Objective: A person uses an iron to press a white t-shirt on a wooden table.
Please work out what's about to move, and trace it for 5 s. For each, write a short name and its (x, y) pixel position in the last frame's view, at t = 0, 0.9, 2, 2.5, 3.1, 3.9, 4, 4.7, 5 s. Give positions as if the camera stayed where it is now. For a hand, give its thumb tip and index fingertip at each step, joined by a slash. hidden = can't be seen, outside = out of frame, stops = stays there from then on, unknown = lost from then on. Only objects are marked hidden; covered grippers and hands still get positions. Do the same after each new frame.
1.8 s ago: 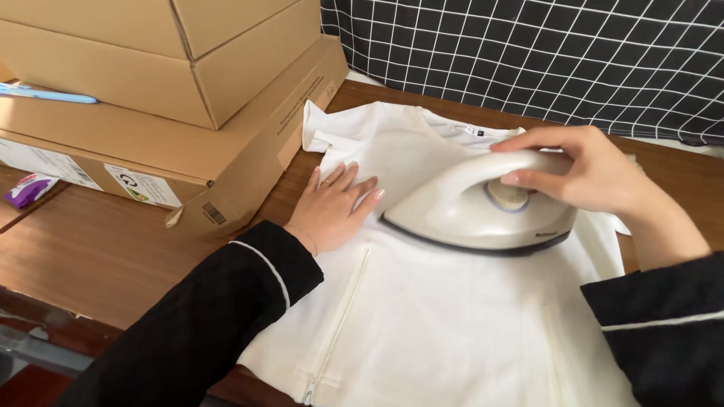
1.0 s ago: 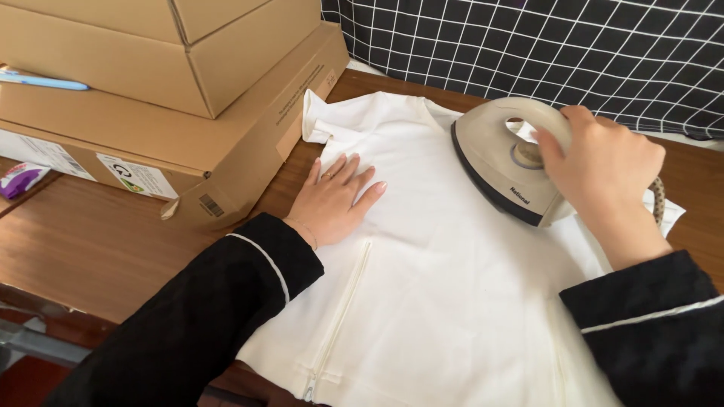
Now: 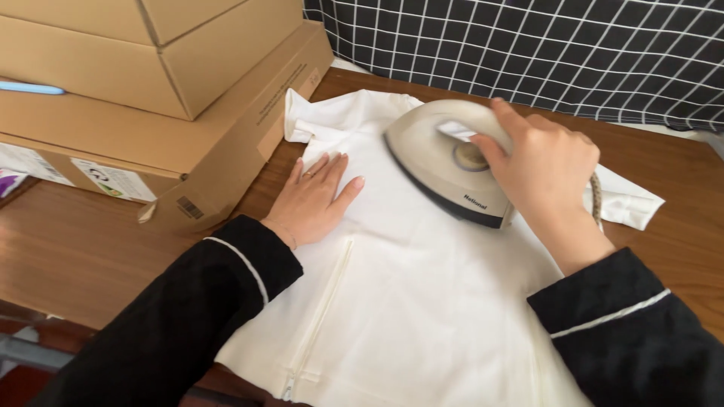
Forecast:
white clothes iron: (450, 162) (443, 195) (418, 192) (435, 163) (479, 184) (501, 198) (511, 189) (521, 204) (541, 236)
left hand: (359, 181)/(346, 159) (328, 148)/(326, 143) (318, 145)/(324, 155) (344, 179)/(334, 161) (341, 180)/(333, 163) (340, 180)/(333, 164) (341, 180)/(334, 163) (368, 230)/(370, 189) (369, 229)/(370, 191)
right hand: (477, 137)/(499, 101) (479, 178)/(470, 138) (461, 167)/(475, 140) (465, 142)/(496, 128) (521, 171)/(510, 138) (505, 165)/(514, 149) (510, 150)/(533, 143) (554, 182)/(532, 157) (595, 216)/(557, 187)

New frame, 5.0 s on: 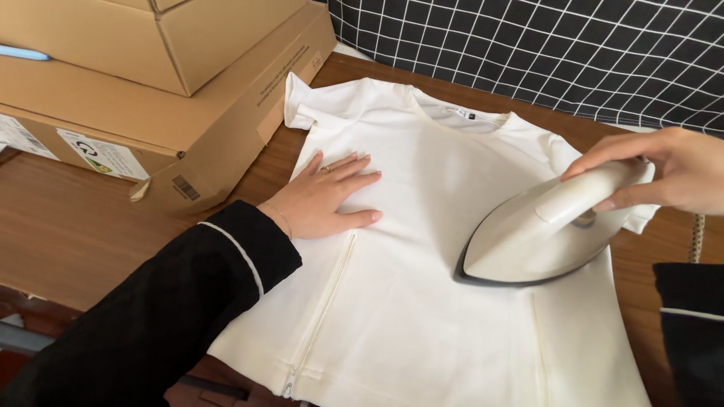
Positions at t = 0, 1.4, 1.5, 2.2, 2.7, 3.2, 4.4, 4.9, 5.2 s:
white clothes iron: (547, 228) (484, 283) (461, 301) (500, 162) (509, 165) (475, 179) (503, 168) (456, 170) (461, 142)
left hand: (378, 215)/(378, 177) (374, 195)/(378, 174) (374, 194)/(379, 174) (373, 194)/(378, 172) (376, 197)/(377, 172) (370, 185)/(370, 159) (369, 178)/(362, 147) (351, 161)/(338, 139) (344, 161)/(336, 143)
right hand: (602, 209)/(566, 180) (560, 240)/(516, 217) (529, 256)/(484, 251) (537, 133)/(532, 97) (546, 141)/(531, 99) (511, 158)/(490, 119) (519, 149)/(514, 112) (470, 143)/(461, 108) (479, 110)/(485, 78)

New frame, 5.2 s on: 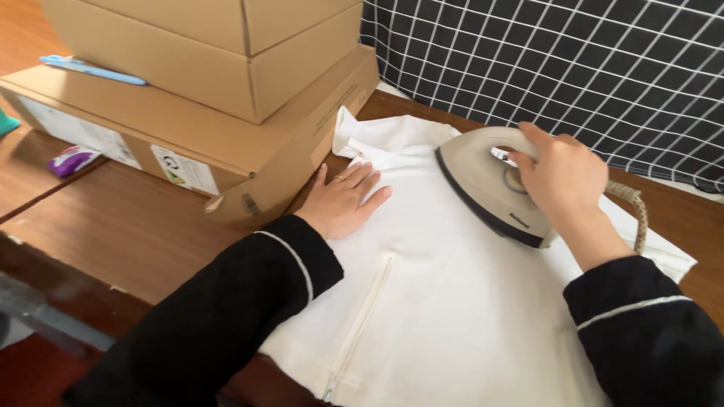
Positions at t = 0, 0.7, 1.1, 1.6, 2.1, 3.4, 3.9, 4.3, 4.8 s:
white clothes iron: (496, 182) (546, 229) (544, 234) (546, 232) (549, 232) (568, 240) (567, 241) (560, 233) (546, 238)
left hand: (388, 191)/(378, 174) (386, 198)/(375, 173) (382, 193)/(374, 175) (380, 183)/(376, 176) stops
right hand: (515, 154)/(523, 126) (570, 206)/(573, 169) (568, 196)/(574, 179) (558, 204)/(576, 181) (562, 203)/(584, 178) (574, 204)/(636, 219) (572, 207)/(634, 218) (566, 199)/(624, 211) (555, 207)/(607, 216)

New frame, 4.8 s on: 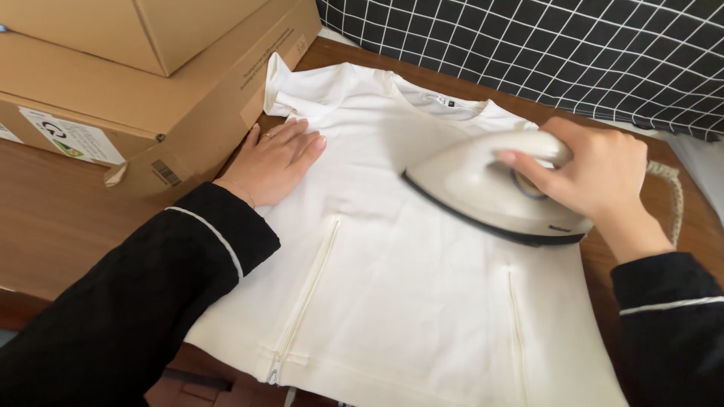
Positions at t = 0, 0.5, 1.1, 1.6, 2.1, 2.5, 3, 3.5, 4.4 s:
white clothes iron: (498, 187) (483, 213) (488, 173) (460, 168) (451, 178) (452, 154) (454, 147) (446, 152) (446, 159)
right hand: (506, 154)/(556, 159) (499, 194)/(524, 160) (519, 138)/(537, 129) (459, 137)/(515, 135) (453, 156)/(497, 139) (454, 120)/(499, 117) (449, 100)/(498, 115) (447, 113)/(491, 106) (444, 125)/(490, 115)

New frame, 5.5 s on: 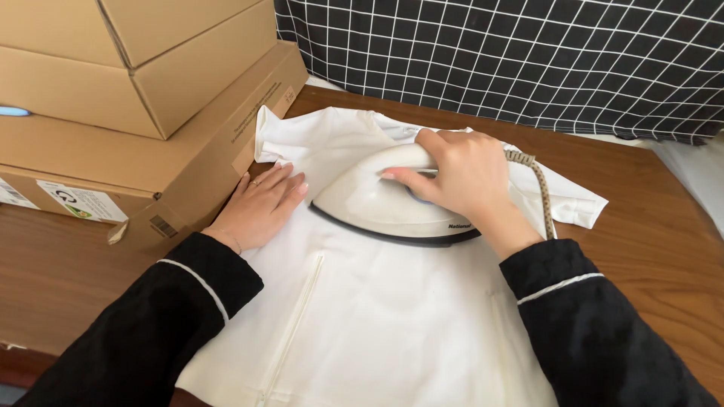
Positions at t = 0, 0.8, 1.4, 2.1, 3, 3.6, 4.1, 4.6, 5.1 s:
white clothes iron: (396, 197) (390, 200) (383, 204) (379, 207) (380, 205) (421, 187) (487, 203) (486, 197) (478, 195)
right hand: (386, 173)/(424, 152) (376, 173)/(417, 153) (376, 176)/(413, 155) (371, 180)/(407, 160) (372, 179)/(410, 159) (417, 153)/(453, 138) (489, 174)/(516, 153) (488, 154)/(532, 153) (480, 153)/(522, 144)

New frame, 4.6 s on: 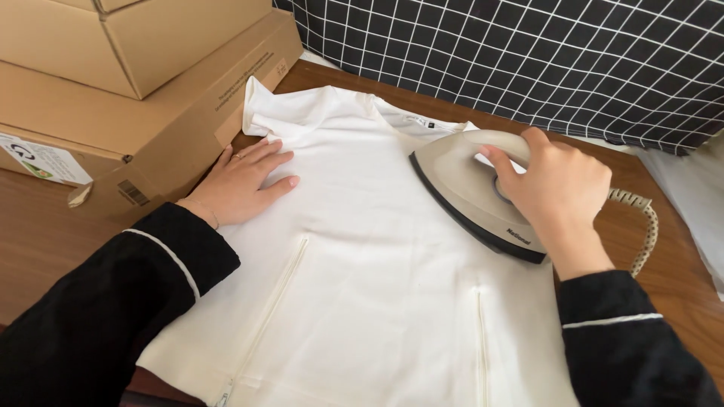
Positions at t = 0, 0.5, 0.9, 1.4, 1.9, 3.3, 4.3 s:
white clothes iron: (480, 192) (471, 190) (461, 194) (447, 203) (453, 193) (431, 209) (415, 213)
right hand: (486, 149)/(529, 151) (478, 146)/(520, 141) (464, 160)/(506, 153) (458, 164)/(482, 153) (487, 146)/(500, 151) (458, 179)/(467, 160) (421, 181)/(450, 162)

